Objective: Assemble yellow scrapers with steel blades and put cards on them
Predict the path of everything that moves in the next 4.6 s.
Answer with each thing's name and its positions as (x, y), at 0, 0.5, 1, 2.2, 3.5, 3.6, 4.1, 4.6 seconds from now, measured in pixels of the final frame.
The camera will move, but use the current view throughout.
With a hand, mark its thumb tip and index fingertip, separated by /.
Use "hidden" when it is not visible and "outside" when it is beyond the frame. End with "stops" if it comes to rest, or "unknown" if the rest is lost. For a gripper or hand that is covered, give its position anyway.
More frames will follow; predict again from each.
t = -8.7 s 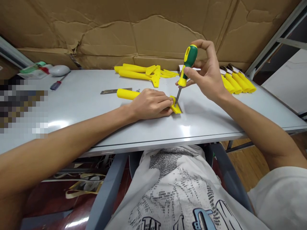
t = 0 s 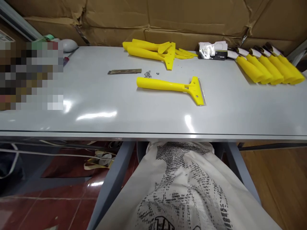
green and yellow screwdriver: hidden hidden (233, 42) (228, 45) (231, 41) (230, 41) (229, 44) (228, 47)

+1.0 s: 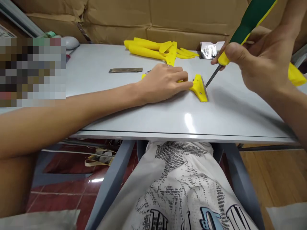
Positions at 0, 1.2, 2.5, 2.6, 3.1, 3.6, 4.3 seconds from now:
green and yellow screwdriver: (236, 42) (231, 45) (234, 40) (232, 41) (231, 44) (231, 47) (231, 47)
right hand: (226, 43)/outside (220, 81)/outside (225, 45)/outside (227, 45)/outside unknown

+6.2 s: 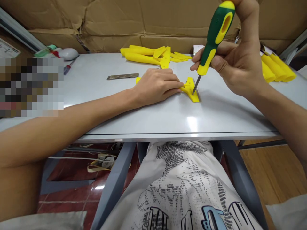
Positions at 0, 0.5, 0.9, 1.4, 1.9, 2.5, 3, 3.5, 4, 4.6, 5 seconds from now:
green and yellow screwdriver: (212, 48) (213, 49) (223, 40) (215, 48) (215, 48) (215, 48) (220, 45) (217, 49) (217, 49) (214, 49) (217, 51)
right hand: (205, 72)/(226, 0) (206, 80)/(236, 5) (215, 43)/outside (210, 59)/outside (204, 53)/outside (204, 60)/outside (208, 55)/outside (222, 63)/(235, 6) (206, 52)/(230, 3) (209, 60)/(228, 10) (205, 57)/(229, 17)

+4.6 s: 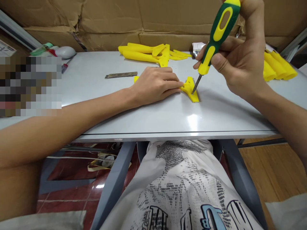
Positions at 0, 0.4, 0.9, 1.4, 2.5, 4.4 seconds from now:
green and yellow screwdriver: (214, 45) (216, 48) (223, 36) (215, 72) (208, 86) (208, 86)
left hand: (182, 90)/(183, 87) (184, 91)/(181, 90) (184, 92)/(180, 91) (159, 61)/(156, 65) (185, 94)/(182, 96) (180, 94)/(184, 96)
right hand: (208, 57)/(229, 4) (205, 54)/(229, 12) (218, 54)/outside (209, 71)/(208, 51) (180, 97)/(186, 98) unknown

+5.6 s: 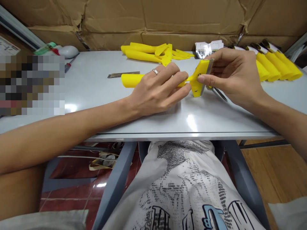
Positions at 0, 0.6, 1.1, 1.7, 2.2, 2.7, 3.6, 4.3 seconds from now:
left hand: (184, 89)/(183, 90) (181, 91)/(185, 90) (182, 93)/(186, 92) (180, 93)/(186, 92) (179, 91)/(188, 90) (179, 90)/(187, 86) (180, 87)/(188, 87) (179, 89)/(189, 82)
right hand: (191, 85)/(203, 70) (190, 82)/(202, 71) (191, 80)/(206, 61) (193, 78)/(205, 65) (199, 74)/(201, 77) (209, 63)/(211, 62) (196, 74)/(209, 72) (199, 73)/(205, 76)

